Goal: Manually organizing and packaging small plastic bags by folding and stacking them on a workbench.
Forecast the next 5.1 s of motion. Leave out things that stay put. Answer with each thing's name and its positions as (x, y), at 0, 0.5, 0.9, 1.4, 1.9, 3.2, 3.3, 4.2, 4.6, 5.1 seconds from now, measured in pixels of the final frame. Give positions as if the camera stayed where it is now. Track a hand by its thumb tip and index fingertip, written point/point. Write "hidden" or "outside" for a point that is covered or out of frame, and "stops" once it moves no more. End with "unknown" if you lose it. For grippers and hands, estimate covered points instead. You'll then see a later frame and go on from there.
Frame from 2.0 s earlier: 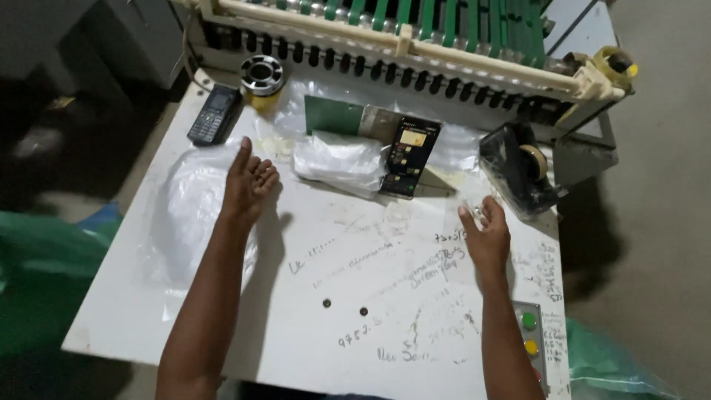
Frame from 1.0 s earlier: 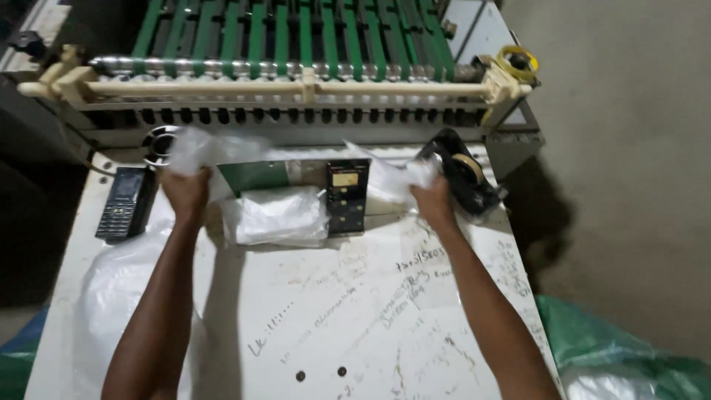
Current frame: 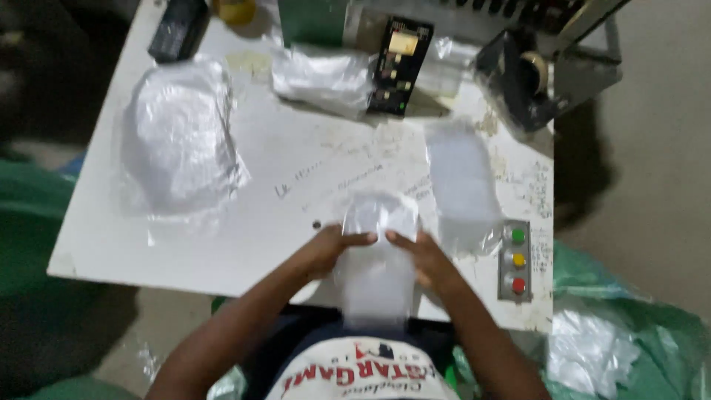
stack of small clear plastic bags: (378, 253) (361, 227) (356, 218) (366, 223) (391, 226) (448, 238) (403, 245) (380, 194) (361, 201) (335, 203)
clear plastic wrapper bag: hidden hidden hidden hidden (179, 211) (376, 225) (376, 235) (377, 192) (361, 202) (335, 203)
left hand: (384, 228)/(359, 225) (345, 238)/(349, 230) (348, 213)/(342, 185) (352, 213)/(351, 210) (157, 182)/(141, 181) (357, 217)/(353, 214) (365, 226)/(357, 220) (397, 228)/(397, 222) (386, 239)/(385, 236) (330, 208)/(327, 183)
right hand: (383, 229)/(383, 225) (393, 248)/(370, 237) (351, 254)/(353, 206) (365, 257)/(374, 221) (393, 240)/(404, 215) (446, 243)/(443, 242) (419, 252)/(417, 250) (391, 216)/(398, 205) (384, 221)/(383, 238) (374, 168)/(376, 151)

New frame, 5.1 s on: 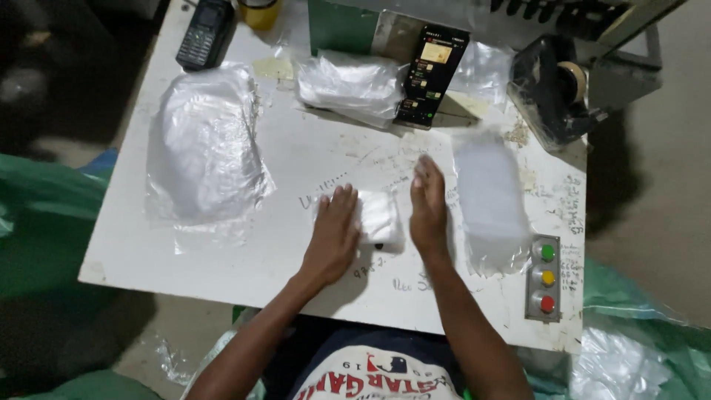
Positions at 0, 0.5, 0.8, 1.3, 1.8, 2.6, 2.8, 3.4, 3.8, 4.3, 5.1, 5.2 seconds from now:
stack of small clear plastic bags: (364, 217) (350, 211) (335, 189) (327, 191) stops
stack of small clear plastic bags: (491, 202) (491, 202) (491, 202) (483, 201) (485, 214) (426, 224) (434, 232) (431, 255) (408, 281) (538, 282) (478, 269) (456, 264)
clear plastic wrapper bag: (364, 217) (350, 211) (336, 189) (327, 191) stops
clear plastic wrapper bag: hidden hidden hidden hidden hidden hidden hidden hidden (222, 201) (443, 261) (437, 270) (440, 264)
left hand: (362, 224)/(357, 197) (347, 231)/(342, 199) (331, 206)/(314, 177) (396, 233)/(378, 203) (445, 243)/(439, 225) (408, 208)/(388, 191) (416, 228)/(401, 222) (227, 189)/(217, 183) (215, 193)/(214, 191) (422, 230)/(431, 241) (423, 248)/(421, 251) (421, 244)/(432, 235)
right hand: (408, 185)/(408, 165) (355, 219)/(367, 180) (498, 197)/(532, 177) (475, 206)/(501, 192) (462, 247)/(460, 244) (422, 259)/(421, 224) (418, 242)/(423, 230) (431, 255)/(443, 234) (414, 285)/(410, 261) (522, 283)/(536, 269) (470, 279)/(473, 256) (458, 272)/(453, 254)

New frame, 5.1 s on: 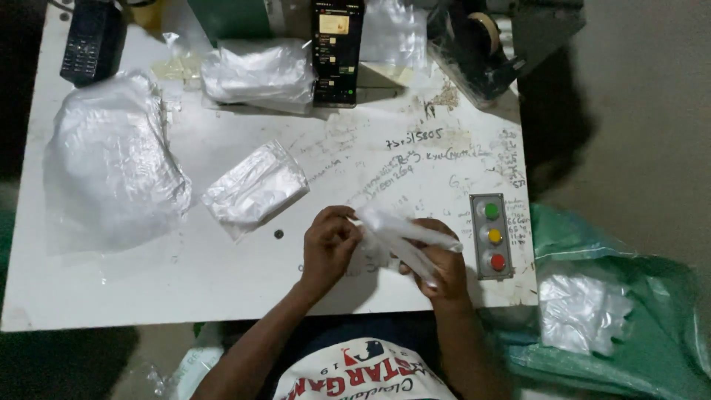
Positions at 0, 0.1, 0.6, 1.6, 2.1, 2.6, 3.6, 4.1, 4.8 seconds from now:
stack of small clear plastic bags: (405, 240) (384, 238) (380, 189) (362, 201) (409, 229) (342, 270) (334, 296) (288, 244) (321, 218)
clear plastic wrapper bag: (375, 247) (379, 240) (380, 189) (362, 201) (409, 229) (342, 270) (334, 296) (288, 244) (321, 218)
left hand: (360, 227)/(357, 231) (358, 223)/(367, 213) (393, 208)/(396, 202) (348, 226)/(346, 192) (373, 227)/(378, 230) (315, 249)/(312, 235) (312, 266)/(309, 265) (275, 248)/(277, 252) (324, 232)/(320, 229)
right hand: (410, 250)/(410, 226) (398, 245)/(389, 228) (398, 210)/(398, 200) (353, 230)/(356, 198) (394, 242)/(395, 209) (349, 263)/(359, 242) (322, 261)/(335, 263) (493, 91)/(483, 98) (507, 116)/(510, 120)

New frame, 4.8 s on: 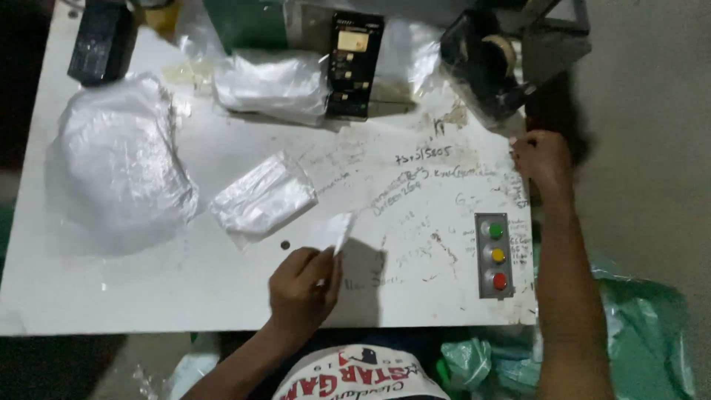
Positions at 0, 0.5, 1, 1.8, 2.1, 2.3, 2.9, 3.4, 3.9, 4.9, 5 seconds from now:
stack of small clear plastic bags: (263, 199) (263, 199) (256, 202) (345, 308) (347, 314) (349, 312) (289, 229) (291, 223) (324, 232) (517, 256) (595, 329)
stack of small clear plastic bags: (331, 239) (355, 238) (430, 203) (445, 197) (445, 197) (445, 197) (445, 197) (445, 197) (445, 197) (523, 247) (604, 321)
clear plastic wrapper bag: (263, 199) (263, 199) (256, 202) (345, 308) (347, 314) (349, 312) (289, 229) (291, 223) (324, 232) (517, 256) (595, 329)
clear plastic wrapper bag: (331, 239) (355, 238) (430, 203) (445, 197) (445, 197) (445, 197) (445, 197) (445, 197) (445, 197) (523, 247) (604, 321)
left hand: (338, 256)/(333, 253) (370, 258)/(368, 257) (295, 217)/(292, 207) (330, 275)/(332, 260) (331, 290)/(329, 283) (334, 284)/(329, 271) (288, 260)/(287, 255) (310, 250)/(306, 245) (352, 257)/(350, 259) (354, 273)/(359, 264) (355, 273)/(361, 265)
right hand: (518, 148)/(521, 153) (376, 246)/(381, 254) (440, 219)/(460, 201) (353, 270)/(348, 266) (353, 282)/(353, 278) (354, 278)/(362, 281) (555, 81)/(536, 88) (532, 116)/(531, 122) (358, 245)/(364, 253) (526, 266)/(533, 249) (621, 335)/(632, 337)

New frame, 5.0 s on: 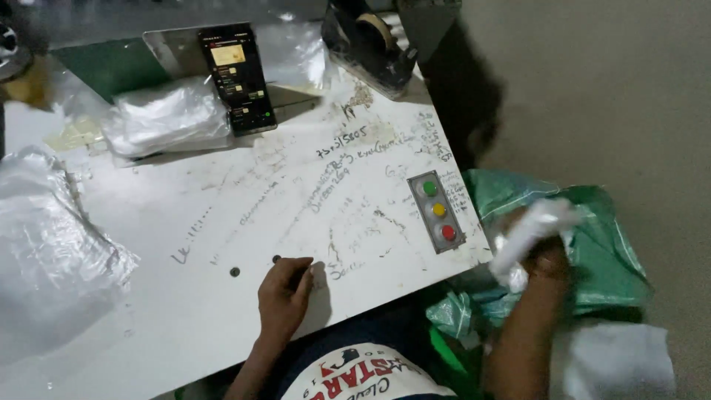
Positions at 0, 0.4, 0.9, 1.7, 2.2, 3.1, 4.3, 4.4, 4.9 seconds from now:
stack of small clear plastic bags: hidden hidden (67, 70) (67, 70) (67, 70) (49, 158) (267, 232) (264, 224) (272, 193)
stack of small clear plastic bags: hidden hidden (293, 51) (293, 51) (293, 51) (331, 118) (342, 119) stops
left hand: (308, 271)/(310, 262) (313, 273)/(313, 271) (307, 268)/(309, 267) (150, 217)/(159, 203) outside/(46, 105) (68, 178)/(36, 159) (253, 261)/(257, 265) (250, 243)/(250, 266) (165, 226)/(123, 219)
right hand: (555, 233)/(564, 230) (534, 221)/(537, 223) (284, 141)/(287, 144) (312, 108)/(318, 105) (268, 15)/(309, 39) (349, 180)/(335, 125) (307, 242)/(296, 231) (303, 242)/(300, 204) (275, 215)/(282, 202)

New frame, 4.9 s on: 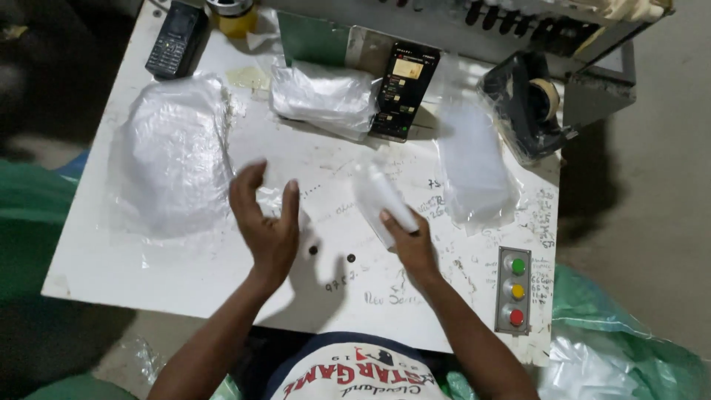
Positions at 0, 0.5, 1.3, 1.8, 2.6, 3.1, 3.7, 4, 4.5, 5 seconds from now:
stack of small clear plastic bags: (383, 200) (390, 244) (391, 268) (495, 281) (398, 264) (417, 245) (398, 217) (402, 222) (365, 245) (355, 218)
clear plastic wrapper bag: hidden hidden (170, 241) (410, 260) (378, 263) (401, 243) (393, 208) (402, 222) (365, 245) (355, 218)
left hand: (304, 192)/(279, 170) (382, 235)/(385, 237) (139, 202)/(139, 206) (377, 235)/(385, 245) (380, 258)/(366, 256) (384, 240)/(389, 233) (410, 250)/(412, 247) (404, 283)/(414, 280) (357, 266)/(367, 234) (380, 254)/(384, 231)
right hand: (377, 220)/(385, 211) (385, 255)/(397, 226) (394, 272)/(393, 256) (488, 281)/(496, 274) (399, 281)/(405, 260) (420, 253)/(423, 236) (421, 255)/(403, 253) (412, 244)/(398, 237) (423, 243)/(425, 216) (424, 218)/(416, 192)

